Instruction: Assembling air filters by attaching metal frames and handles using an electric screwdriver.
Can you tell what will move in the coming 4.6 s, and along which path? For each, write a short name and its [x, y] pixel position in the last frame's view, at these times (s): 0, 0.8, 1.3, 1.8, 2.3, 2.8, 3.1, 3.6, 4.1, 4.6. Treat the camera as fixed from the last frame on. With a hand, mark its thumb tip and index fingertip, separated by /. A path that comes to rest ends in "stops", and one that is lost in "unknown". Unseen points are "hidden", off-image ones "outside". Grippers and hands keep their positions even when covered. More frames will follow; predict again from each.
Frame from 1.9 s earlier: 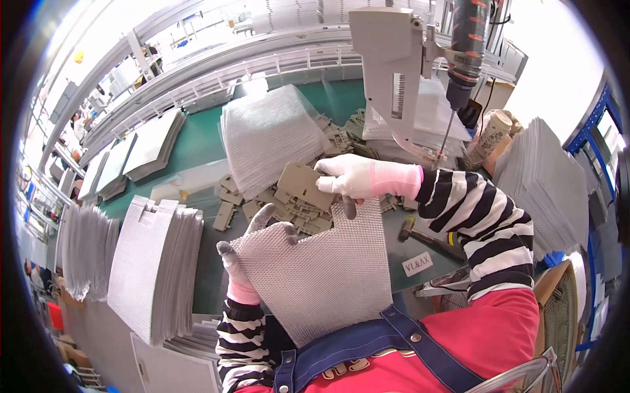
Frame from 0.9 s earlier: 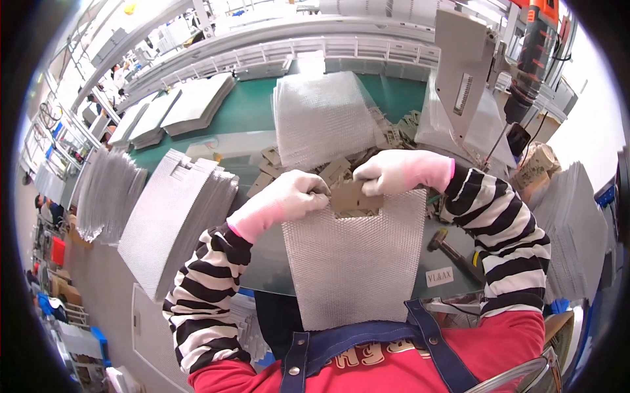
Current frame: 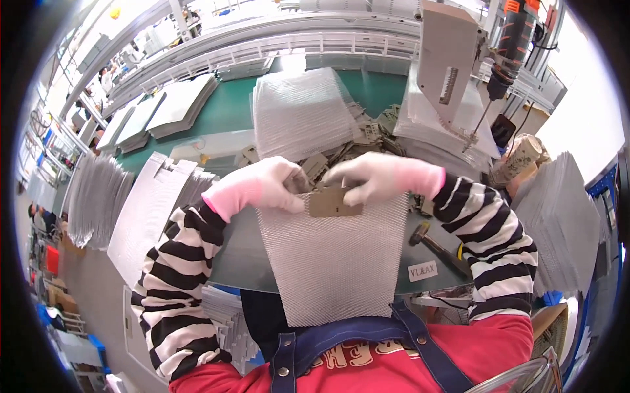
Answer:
notched metal mesh filter panel: [335, 257] [322, 262] [327, 268] [329, 257] [326, 263] [336, 265] [336, 259] [339, 260] [326, 267] [329, 272]
beige plastic handle: [335, 202] [316, 219] [331, 221] [339, 215] [338, 218] [342, 214] [340, 214] [336, 214] [315, 225] [321, 228]
aluminium frame strip: hidden hidden [309, 97] [297, 194] [298, 203] [332, 199] [362, 194] [339, 197] [317, 210] [322, 213]
left hand: [299, 209]/[302, 188] [243, 218]/[249, 205] [245, 214]/[267, 213] [274, 210]/[277, 203] [280, 209]/[267, 185] [285, 229]/[273, 208] [364, 212]/[350, 195] [282, 225]/[273, 207] [260, 240]/[252, 224] [262, 238]/[249, 229]
right hand: [350, 199]/[330, 183] [388, 30]/[385, 21] [350, 107]/[334, 90] [332, 191]/[305, 178] [329, 210]/[307, 196] [387, 203]/[379, 190] [392, 204]/[385, 195] [411, 212]/[410, 197] [393, 214]/[393, 203] [396, 228]/[393, 202]

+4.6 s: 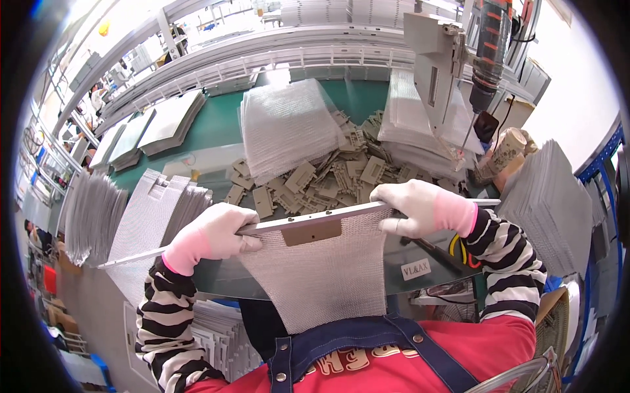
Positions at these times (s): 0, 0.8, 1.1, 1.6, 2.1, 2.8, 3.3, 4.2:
notched metal mesh filter panel: [323, 273] [328, 268] [324, 265] [318, 274] [316, 288] [341, 264] [331, 258] [345, 160]
beige plastic handle: [312, 232] [321, 233] [304, 229] [290, 245] [304, 224] [361, 192] [345, 183] outside
aluminium frame strip: [312, 217] [319, 218] [302, 211] [287, 224] [295, 199] [359, 171] [341, 165] outside
left hand: [257, 244]/[244, 237] [262, 254]/[249, 239] [295, 230]/[273, 224] [279, 246]/[260, 238] [203, 266]/[207, 257] [278, 308]/[280, 302] [281, 337]/[288, 333] [222, 255]/[208, 238]
right hand: [385, 227]/[380, 202] [398, 211]/[393, 202] [373, 201]/[367, 192] [376, 293]/[375, 278] [395, 299]/[391, 288] [410, 297]/[410, 287] [407, 289]/[409, 280] [417, 259]/[426, 234]

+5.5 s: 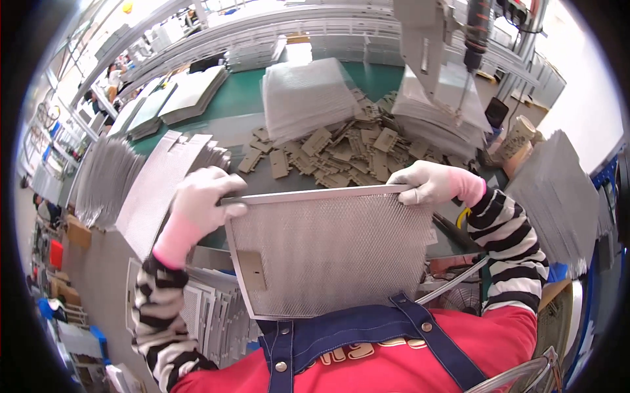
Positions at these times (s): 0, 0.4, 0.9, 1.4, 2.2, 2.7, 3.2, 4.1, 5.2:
notched metal mesh filter panel: [330, 253] [335, 250] [331, 254] [341, 253] [341, 247] [332, 242] [318, 250] [353, 216] [384, 213]
beige plastic handle: [252, 270] [259, 260] [253, 273] [259, 270] [258, 272] [259, 269] [256, 292] [362, 272] [377, 270]
aluminium frame strip: [236, 270] [245, 263] [239, 276] [246, 276] [251, 285] [250, 275] [248, 300] [362, 279] [433, 226]
left hand: [244, 208]/[237, 187] [328, 210]/[329, 197] [310, 224]/[284, 212] [350, 210]/[349, 203] [384, 196]/[377, 187] [362, 197]/[360, 189] [330, 204]/[324, 195] [292, 181]/[294, 177] [312, 117]/[323, 141]
right hand: [400, 201]/[389, 192] [408, 211]/[383, 194] [385, 208]/[373, 201] [393, 208]/[379, 197] [392, 199]/[391, 192] [378, 196]/[379, 199] [413, 285]/[411, 286] [409, 164]/[414, 139] [406, 172]/[399, 166]

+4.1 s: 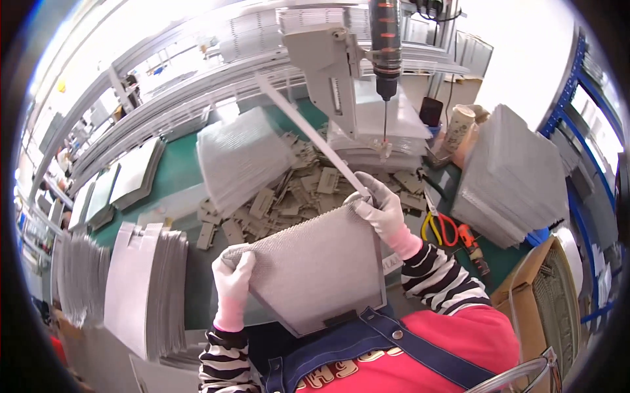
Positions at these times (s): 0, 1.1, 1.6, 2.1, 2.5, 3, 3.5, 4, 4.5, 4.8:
notched metal mesh filter panel: [315, 270] [344, 258] [357, 258] [360, 255] [350, 263] [347, 269] [353, 280] [303, 259] [222, 278] [229, 259]
beige plastic handle: [341, 318] [354, 311] [361, 308] [361, 307] [353, 313] [349, 312] hidden hidden hidden [188, 263]
aluminium frame strip: [343, 324] [396, 255] [412, 256] [412, 254] [406, 258] [403, 262] [405, 280] [322, 193] [185, 269] [180, 264]
small hammer with yellow face: [404, 248] [404, 248] [404, 248] [404, 248] [404, 248] [404, 248] [404, 248] [404, 248] [404, 248] [384, 243]
left hand: [248, 253]/[249, 247] [250, 184]/[266, 205] [288, 185]/[295, 194] [303, 196]/[306, 193] [279, 221]/[280, 212] [297, 243]/[284, 220] [324, 244]/[316, 232] [270, 240]/[240, 211] [320, 277]/[283, 268] [342, 257]/[315, 239]
right hand: [354, 205]/[354, 176] [355, 212]/[347, 206] [383, 213]/[370, 205] [374, 213]/[363, 203] [330, 228]/[322, 218] [329, 238]/[320, 227] [337, 253]/[331, 248] [321, 232]/[317, 216] [381, 231]/[380, 208] [381, 237]/[373, 229]

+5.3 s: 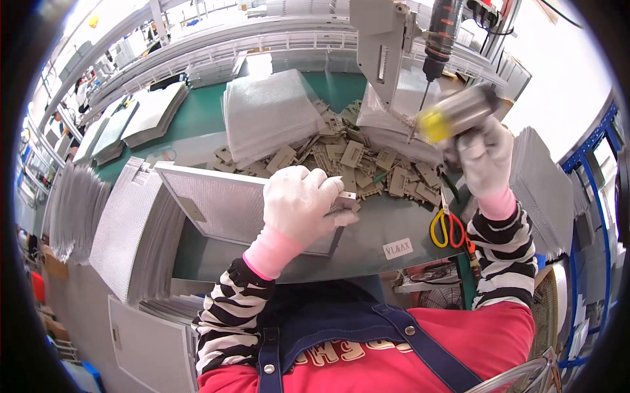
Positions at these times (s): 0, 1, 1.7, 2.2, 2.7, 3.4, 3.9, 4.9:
notched metal mesh filter panel: [246, 206] [237, 213] [276, 189] [273, 193] [271, 198] [228, 213] [345, 256] [351, 277]
beige plastic handle: [191, 208] [190, 207] [228, 175] [223, 180] [222, 185] [170, 149] [353, 229] [373, 248]
aluminium frame strip: [182, 206] [181, 204] [219, 170] [214, 175] [213, 181] [162, 137] [355, 216] [376, 236]
small hammer with yellow face: [463, 128] [398, 219] [412, 230] stops
electric screwdriver with screw feeder: [441, 35] [441, 35] [430, 40] [403, 70] [424, 79] [447, 71] [455, 87] [422, 89]
left hand: [355, 217]/[332, 193] [340, 201]/[324, 159] [389, 190]/[380, 191] [389, 195]/[379, 197] [390, 198]/[380, 201] [115, 199]/[123, 181] [300, 221]/[299, 201] [367, 248]/[356, 238]
right hand: [453, 132]/[434, 127] [386, 215]/[380, 202] outside [424, 19]/[382, 25] [481, 50]/[402, 46] [467, 29]/[449, 28] [483, 38]/[456, 40] [478, 25]/[417, 16]

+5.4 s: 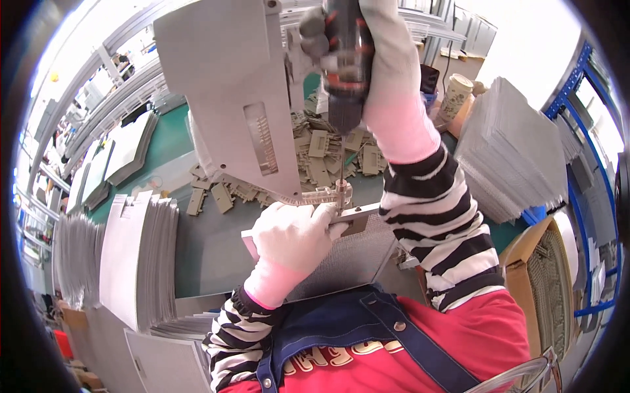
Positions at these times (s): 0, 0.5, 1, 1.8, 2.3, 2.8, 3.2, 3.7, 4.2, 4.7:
notched metal mesh filter panel: [340, 260] [340, 268] [342, 259] [294, 264] [114, 359] [140, 363] stops
beige plastic handle: [354, 226] [354, 236] [352, 227] [298, 245] [69, 336] [141, 368] hidden hidden hidden hidden
aluminium frame strip: [348, 214] [348, 224] [345, 215] [295, 233] [63, 334] [135, 368] hidden hidden hidden hidden
electric screwdriver with screw feeder: [346, 59] [347, 97] [344, 77] [355, 1] stops
thin notched mesh sheet: [121, 257] [121, 257] [121, 257] [121, 257] [121, 257] [121, 257] [112, 256] [116, 249] [78, 272] [107, 289]
thin plain mesh sheet: hidden hidden hidden [358, 84] [358, 84] [358, 84] [358, 84] [376, 83] [378, 77] [426, 93]
left hand: [341, 228]/[328, 216] [338, 240]/[330, 221] [332, 231]/[322, 211] [241, 289]/[244, 285] outside [141, 391]/outside [151, 206]/[128, 193] [150, 217]/[135, 196] [113, 216]/[91, 176] [87, 248]/[58, 225]
right hand: outside [401, 46]/[316, 65] [389, 38]/[325, 50] [417, 47]/[415, 38] [412, 90]/[416, 78] [410, 85]/[414, 80] [377, 90]/[377, 70] [392, 80]/[403, 67] [414, 67]/[409, 65] [468, 117]/[472, 102]

